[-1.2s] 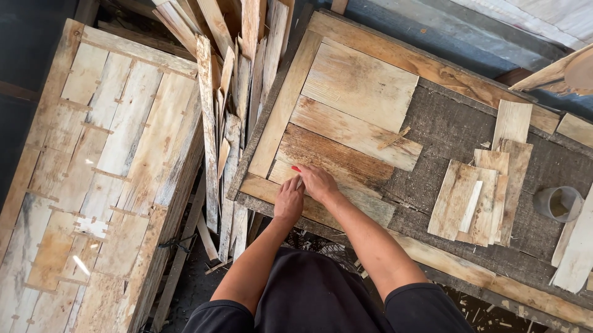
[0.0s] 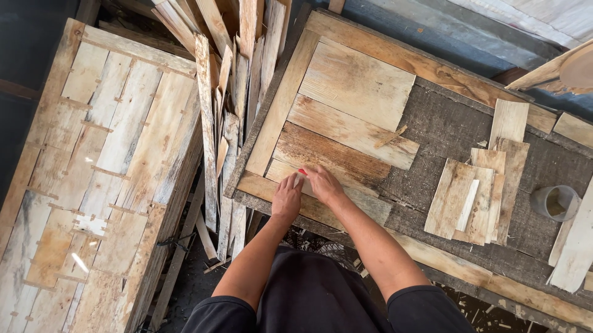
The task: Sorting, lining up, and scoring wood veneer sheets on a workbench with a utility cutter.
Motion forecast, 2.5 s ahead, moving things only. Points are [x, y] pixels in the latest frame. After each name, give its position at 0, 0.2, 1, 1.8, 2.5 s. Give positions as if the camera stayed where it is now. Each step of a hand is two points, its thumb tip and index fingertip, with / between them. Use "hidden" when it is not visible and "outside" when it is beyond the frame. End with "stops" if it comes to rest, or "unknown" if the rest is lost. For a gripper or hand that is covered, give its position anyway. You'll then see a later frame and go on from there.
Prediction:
red utility cutter: [303, 172] [307, 172] [312, 172] [317, 175] [321, 176]
right hand: [310, 177]/[303, 164] [315, 178]/[304, 165] [317, 177]/[311, 166] [321, 178]/[316, 171] [327, 181]/[321, 175]

